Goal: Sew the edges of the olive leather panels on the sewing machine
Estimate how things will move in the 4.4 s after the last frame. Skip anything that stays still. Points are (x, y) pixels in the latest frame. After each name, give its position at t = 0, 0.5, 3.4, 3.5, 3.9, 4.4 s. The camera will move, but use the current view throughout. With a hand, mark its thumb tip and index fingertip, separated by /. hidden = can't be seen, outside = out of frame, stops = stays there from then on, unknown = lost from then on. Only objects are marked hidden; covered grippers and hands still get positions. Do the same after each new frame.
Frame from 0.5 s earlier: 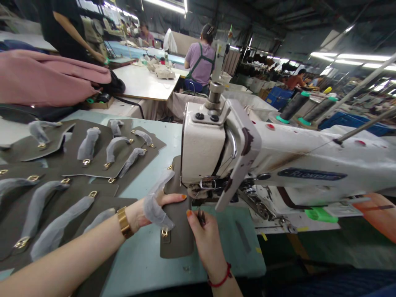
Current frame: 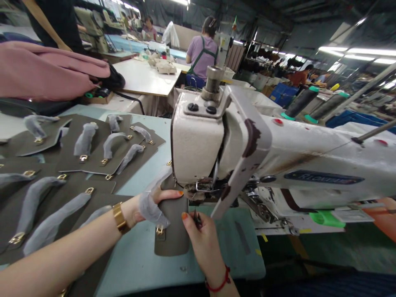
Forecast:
olive leather panel with wrapped handle: (172, 211) (172, 207) (175, 202) (175, 201) (170, 204) (168, 203)
small dark thread snips: (197, 220) (197, 214) (200, 211) (200, 213) (201, 225) (202, 223)
right hand: (184, 214)/(189, 230) (185, 208)/(190, 224) (189, 204)/(186, 214) (189, 205)/(185, 219) (188, 215)/(182, 239) (189, 214)/(183, 230)

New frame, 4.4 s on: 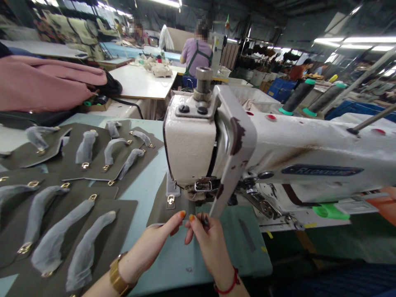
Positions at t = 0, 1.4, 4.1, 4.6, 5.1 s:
olive leather panel with wrapped handle: (170, 205) (161, 201) hidden (157, 191) (148, 198)
small dark thread snips: (205, 223) (207, 232) (203, 209) stops
left hand: (180, 213)/(179, 229) (185, 208)/(186, 206) unknown
right hand: (192, 215)/(187, 231) (197, 225)/(193, 239) (191, 199)/(184, 216) (191, 198)/(182, 210) (191, 200)/(182, 215)

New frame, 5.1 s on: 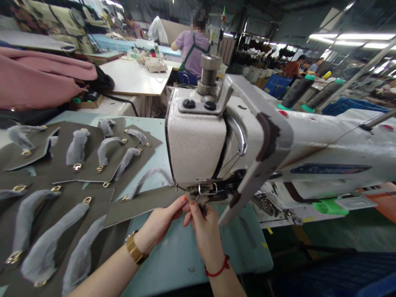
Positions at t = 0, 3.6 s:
olive leather panel with wrapped handle: (147, 200) (165, 254)
small dark thread snips: (203, 210) (195, 220)
left hand: (185, 200)/(185, 210) (191, 197)/(195, 198)
right hand: (192, 201)/(183, 216) (186, 214)/(188, 229)

